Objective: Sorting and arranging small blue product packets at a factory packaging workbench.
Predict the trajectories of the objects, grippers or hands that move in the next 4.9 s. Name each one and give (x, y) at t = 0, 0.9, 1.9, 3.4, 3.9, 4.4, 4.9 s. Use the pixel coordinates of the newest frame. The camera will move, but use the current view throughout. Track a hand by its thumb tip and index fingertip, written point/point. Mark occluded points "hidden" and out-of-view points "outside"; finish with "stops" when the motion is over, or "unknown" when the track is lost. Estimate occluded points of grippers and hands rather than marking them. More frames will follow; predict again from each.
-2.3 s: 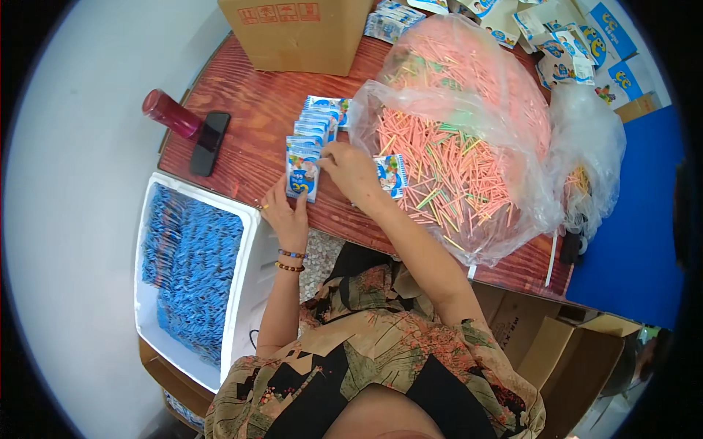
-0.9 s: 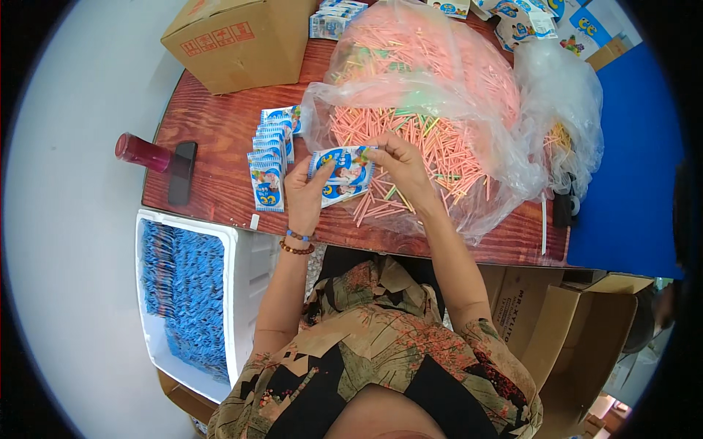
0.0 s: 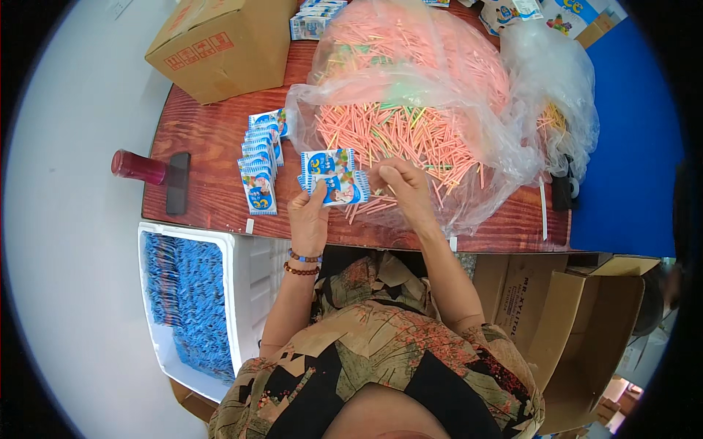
blue and white candy packet: (341, 189) (342, 192) (341, 191) (347, 191) (355, 178) (359, 181) (360, 182)
small bunch of pastel candy sticks: hidden hidden hidden (384, 163) (413, 158) (405, 169) (399, 178)
left hand: (322, 183)/(328, 179) (319, 185)/(331, 184) (319, 187)/(328, 186) (325, 185)/(332, 184) (330, 176)/(341, 175) (337, 177)/(348, 179) (339, 177)/(349, 178)
right hand: (372, 180)/(372, 180) (405, 151)/(419, 147) (411, 148)/(411, 146) (384, 161)/(381, 154) (412, 147)/(414, 142) (398, 162)/(402, 160) (391, 170)/(392, 168)

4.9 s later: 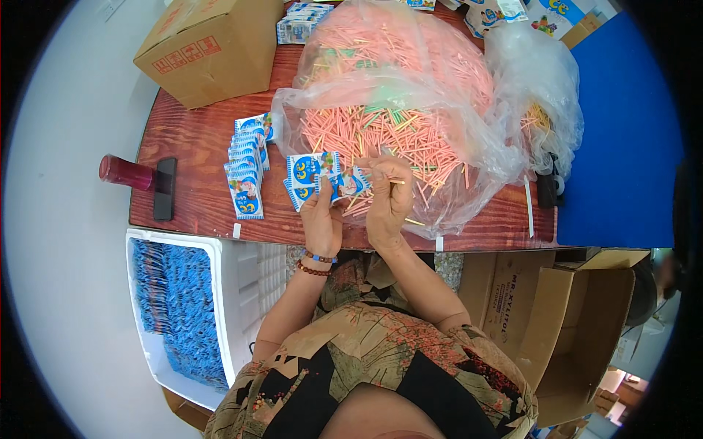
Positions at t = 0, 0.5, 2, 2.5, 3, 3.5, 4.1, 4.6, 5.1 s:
blue and white candy packet: (346, 184) (349, 181) (326, 178) (331, 179) (341, 180) (342, 179) (339, 179) (331, 170) (347, 159)
pink candy stick: hidden hidden hidden hidden (418, 156) (378, 156) hidden hidden hidden
left hand: (325, 180)/(335, 181) (325, 179)/(337, 172) (309, 177)/(320, 169) (315, 179)/(325, 171) (321, 177)/(332, 172) (323, 176)/(336, 165) (320, 177)/(334, 165) (320, 168)/(333, 157) (325, 169)/(335, 151)
right hand: (377, 171)/(378, 169) (382, 159)/(378, 155) (393, 184)/(395, 176) (403, 169)/(409, 174) (413, 159)/(408, 159) (379, 159)/(373, 154) (370, 166)/(362, 160) (363, 153)/(351, 142) (366, 157)/(359, 151)

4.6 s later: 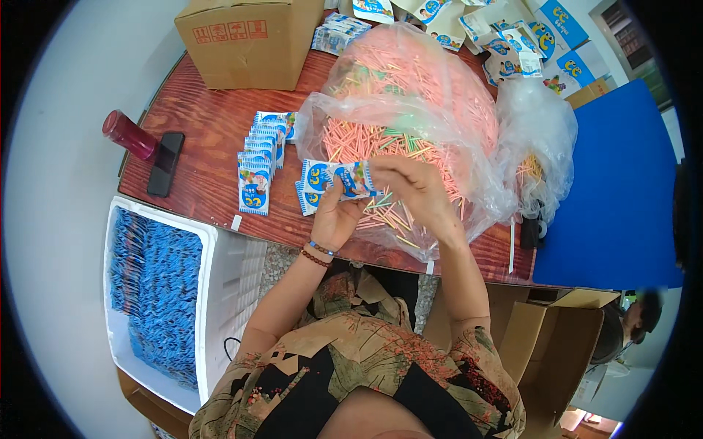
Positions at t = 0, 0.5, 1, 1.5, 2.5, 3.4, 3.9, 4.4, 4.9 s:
blue and white candy packet: (350, 181) (367, 174) (271, 201) (251, 195) stops
blue and white candy packet: (322, 176) (322, 176) (322, 176) (324, 174) (343, 190) (351, 201) (358, 206) (347, 202) (347, 202)
left hand: (336, 177)/(349, 169) (343, 179)/(354, 164) (268, 211)/(261, 200) (257, 213)/(232, 196) (335, 182)/(337, 177) (328, 189)/(332, 184) (333, 191)/(340, 186) (321, 193)/(331, 191) (326, 193)/(332, 190)
right hand: (388, 172)/(378, 159) (385, 176)/(380, 169) (285, 189)/(285, 190) (336, 169)/(344, 159) (356, 188)/(353, 183) (370, 191)/(363, 195) (362, 218)/(360, 213) (394, 124)/(392, 115) (384, 127)/(386, 122)

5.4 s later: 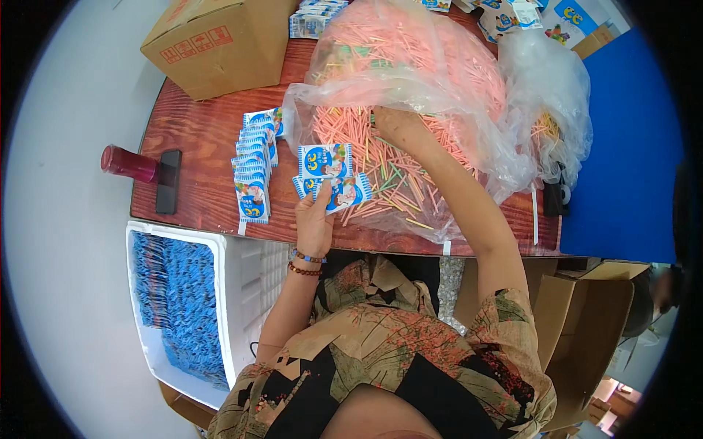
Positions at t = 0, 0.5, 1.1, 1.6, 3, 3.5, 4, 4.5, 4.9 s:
blue and white candy packet: (345, 193) (353, 189) (359, 182) (361, 183) (350, 179) (341, 174) (377, 192) (350, 222) (261, 213)
bunch of mostly green candy sticks: hidden (414, 118) (420, 146) (406, 163) (373, 162) hidden hidden hidden hidden
left hand: (325, 185)/(332, 179) (331, 180)/(339, 175) (337, 175)/(345, 172) (336, 175)/(348, 169) (332, 174)/(345, 162) (321, 169)/(334, 155) (305, 188)/(322, 173) (346, 227)/(341, 198) (257, 217)/(250, 206)
right hand: (384, 119)/(384, 111) (404, 127)/(401, 114) (425, 141)/(416, 136) (403, 159)/(393, 152) (377, 169)/(369, 142) (363, 184)/(353, 158) (382, 203)/(391, 204) (365, 225)/(360, 217) (271, 210)/(282, 214)

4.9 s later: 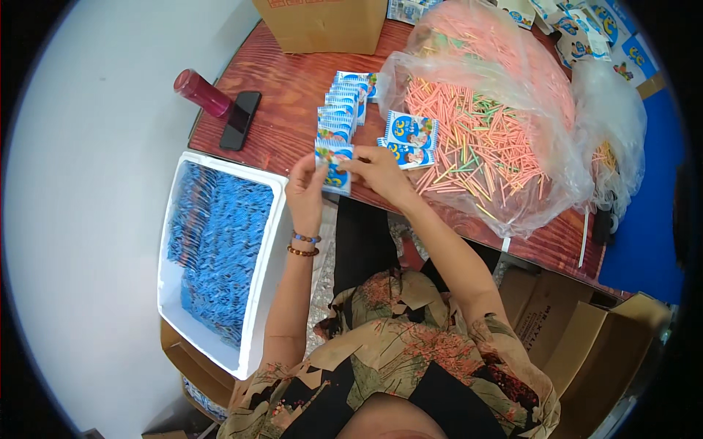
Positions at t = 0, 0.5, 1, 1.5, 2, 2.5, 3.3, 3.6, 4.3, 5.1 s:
blue and white candy packet: (412, 131) (412, 131) (420, 122) (433, 183) (433, 197) (424, 196) (430, 203) stops
left hand: (328, 170)/(324, 158) (336, 173)/(313, 149) (370, 157)/(354, 133) (422, 173)/(426, 166) (418, 188)/(424, 184) (404, 186)/(415, 185) (412, 189)/(422, 190) stops
right hand: (345, 165)/(355, 173) (400, 127)/(409, 122) (432, 123)/(433, 120) (447, 178)/(443, 176) (448, 194)/(444, 192) (450, 207)/(452, 196) (521, 188)/(520, 177) (518, 181)/(512, 165) (520, 168)/(519, 157) (504, 171)/(505, 164)

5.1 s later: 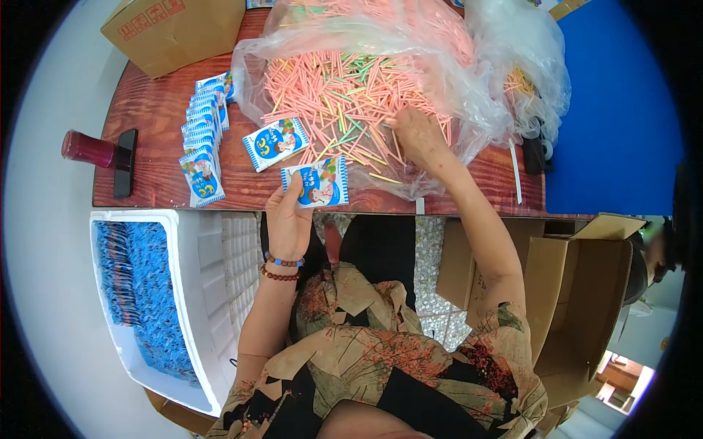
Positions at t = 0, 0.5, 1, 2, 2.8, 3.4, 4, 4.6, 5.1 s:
blue and white candy packet: (315, 183) (314, 183) (314, 181) (319, 174) (324, 173) (307, 161) (283, 167) (274, 180) (279, 188)
bunch of pink, yellow and green candy sticks: hidden (424, 104) (394, 123) (405, 132) (371, 168) (325, 141) hidden hidden hidden
left hand: (293, 179)/(304, 174) (292, 178)/(302, 175) (293, 175)/(303, 170) (293, 167)/(309, 165) (297, 166)/(318, 166) (287, 164)/(305, 150) (274, 176)/(280, 155) (248, 186)/(258, 175) (253, 188)/(263, 179)
right hand: (400, 128)/(400, 120) (413, 107)/(408, 99) (383, 128)/(382, 121) (411, 121)/(402, 116) (363, 166)/(363, 159) (354, 151)/(348, 119) (299, 160)/(297, 164) (374, 129)/(375, 127) (382, 134)/(386, 131)

